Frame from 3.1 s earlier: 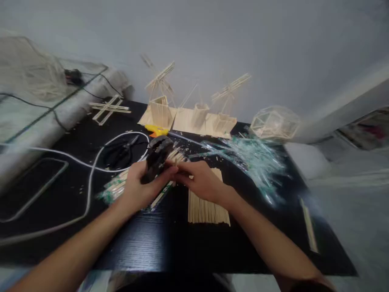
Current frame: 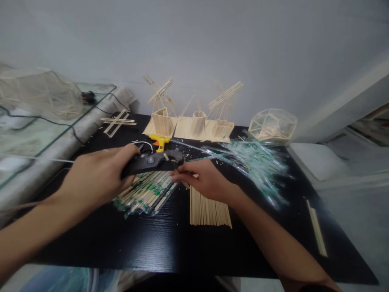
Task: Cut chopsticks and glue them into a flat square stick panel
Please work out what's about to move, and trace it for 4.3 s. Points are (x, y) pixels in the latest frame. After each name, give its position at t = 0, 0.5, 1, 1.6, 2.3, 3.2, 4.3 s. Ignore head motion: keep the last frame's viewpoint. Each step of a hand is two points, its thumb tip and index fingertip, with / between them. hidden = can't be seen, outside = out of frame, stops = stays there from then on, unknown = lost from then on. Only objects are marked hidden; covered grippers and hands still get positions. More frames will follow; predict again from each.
black cutting pliers: hidden (175, 152) (192, 174) (190, 174) (192, 174) (192, 179) (194, 179)
bare wooden chopstick: (181, 170) (207, 164) (210, 177) (203, 173) (203, 174) (215, 194) (229, 206)
right hand: (173, 178)/(173, 181) (237, 188)/(239, 192) (216, 180)/(211, 181) (205, 174)/(202, 184) (205, 174)/(203, 184) (204, 178)/(205, 193) (209, 183)/(207, 165)

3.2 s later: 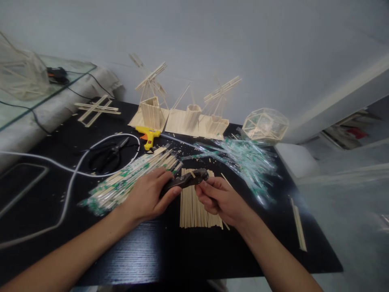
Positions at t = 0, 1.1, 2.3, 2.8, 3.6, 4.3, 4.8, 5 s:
black cutting pliers: (184, 179) (186, 179) (177, 166) (177, 166) (180, 168) stops
bare wooden chopstick: (208, 197) (225, 211) (225, 198) (225, 198) (223, 197) (220, 199) stops
bare wooden chopstick: (227, 181) (227, 181) (227, 181) (227, 181) (226, 197) (223, 200) stops
left hand: (179, 185)/(170, 189) (181, 182)/(166, 195) (175, 172)/(161, 187) (175, 172)/(162, 187) (177, 174)/(161, 189) stops
right hand: (198, 180)/(199, 196) (204, 186)/(202, 166) (224, 171)/(224, 169) (222, 163)/(220, 157) (222, 191)/(221, 188) (222, 225)/(220, 201) (223, 232)/(218, 209) (223, 230)/(217, 210)

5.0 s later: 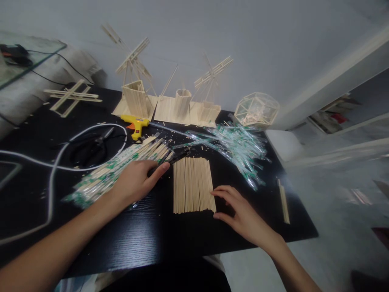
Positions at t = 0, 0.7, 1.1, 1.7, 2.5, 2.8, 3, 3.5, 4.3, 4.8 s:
black cutting pliers: (171, 158) (171, 158) (171, 159) (171, 159) (171, 159) (171, 159) (170, 158) (170, 158) (159, 161) (161, 161)
left hand: (168, 164)/(154, 179) (168, 164)/(157, 178) (168, 165)/(154, 179) (169, 164)/(153, 179) (168, 165)/(154, 179) (169, 164)/(154, 179) (169, 165)/(155, 179) (169, 164)/(155, 179) (157, 150)/(161, 180) (159, 153)/(162, 181)
right hand: (215, 213)/(210, 195) (215, 211)/(209, 196) (214, 211)/(210, 196) (210, 210)/(209, 190) (205, 203)/(207, 182) (185, 211)/(186, 179) (183, 211)/(186, 178) (183, 210)/(185, 178) (205, 149)/(202, 148) (203, 146)/(197, 147)

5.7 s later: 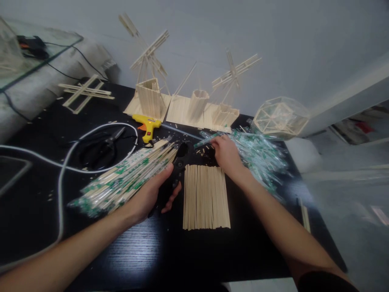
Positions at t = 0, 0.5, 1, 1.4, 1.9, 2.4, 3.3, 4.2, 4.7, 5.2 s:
black cutting pliers: (174, 173) (174, 173) (175, 173) (175, 173) (176, 173) (175, 175) (175, 176) (175, 177) (157, 156) (153, 144)
left hand: (174, 161)/(174, 194) (177, 163)/(175, 194) (176, 164)/(176, 193) (177, 163)/(176, 193) (178, 164)/(177, 192) (178, 164)/(176, 193) (177, 166)/(178, 194) (179, 165)/(178, 194) (168, 158)/(163, 184) (166, 159)/(153, 174)
right hand: (214, 144)/(208, 144) (204, 149)/(202, 146) (203, 150)/(200, 149) stops

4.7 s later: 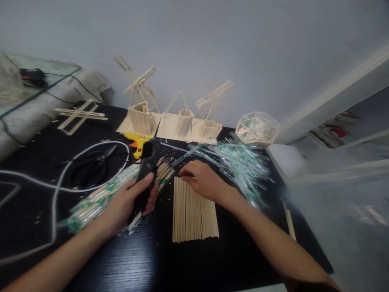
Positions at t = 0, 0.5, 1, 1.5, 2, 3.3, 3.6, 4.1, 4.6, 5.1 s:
black cutting pliers: (146, 172) (143, 161) (154, 170) (145, 162) (157, 174) (156, 175) (162, 182) (161, 179) (158, 174) (156, 172)
bare wooden chopstick: hidden hidden hidden (159, 174) (171, 181) (249, 171) (229, 195) (228, 186) (227, 173) (205, 164)
bare wooden chopstick: hidden hidden hidden (159, 177) (171, 184) (250, 168) (229, 199) (233, 190) (236, 181) (234, 177)
clear and green chopstick wrapper: hidden (146, 202) (164, 184) (154, 184) (174, 179) (178, 174) (185, 188) (245, 156) hidden hidden
left hand: (155, 174)/(152, 198) (155, 174)/(143, 189) (166, 188)/(158, 191) (159, 179)/(145, 188) (168, 189)/(159, 197) (167, 189)/(159, 198) (171, 200)/(164, 207) (170, 194)/(164, 204) (167, 188)/(163, 199) (166, 185)/(162, 194)
right hand: (183, 176)/(181, 177) (161, 179)/(159, 184) (181, 167)/(182, 167) (174, 208)/(166, 190) (186, 164)/(182, 160) (292, 132)/(269, 141) (180, 196)/(176, 191) (243, 153)/(246, 156) (243, 148)/(233, 157) (224, 150)/(226, 156)

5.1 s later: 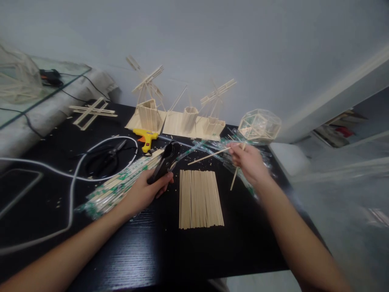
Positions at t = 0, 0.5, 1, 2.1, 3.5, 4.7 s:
black cutting pliers: (164, 162) (162, 163) (162, 162) (151, 153) (173, 171) (173, 172)
bare wooden chopstick: (210, 156) (205, 161) (202, 163) (202, 163) hidden hidden
bare wooden chopstick: (237, 168) (241, 178) (238, 160) (188, 172) (191, 168) (191, 168)
left hand: (174, 173)/(170, 183) (174, 173)/(170, 184) (173, 172)/(170, 182) (168, 167)/(162, 172) (168, 180)/(167, 176) (166, 181)/(161, 183)
right hand: (228, 143)/(229, 149) (225, 155)/(228, 159) (259, 132)/(244, 146) (197, 175)/(195, 176) (187, 166)/(188, 174) (185, 166)/(188, 178)

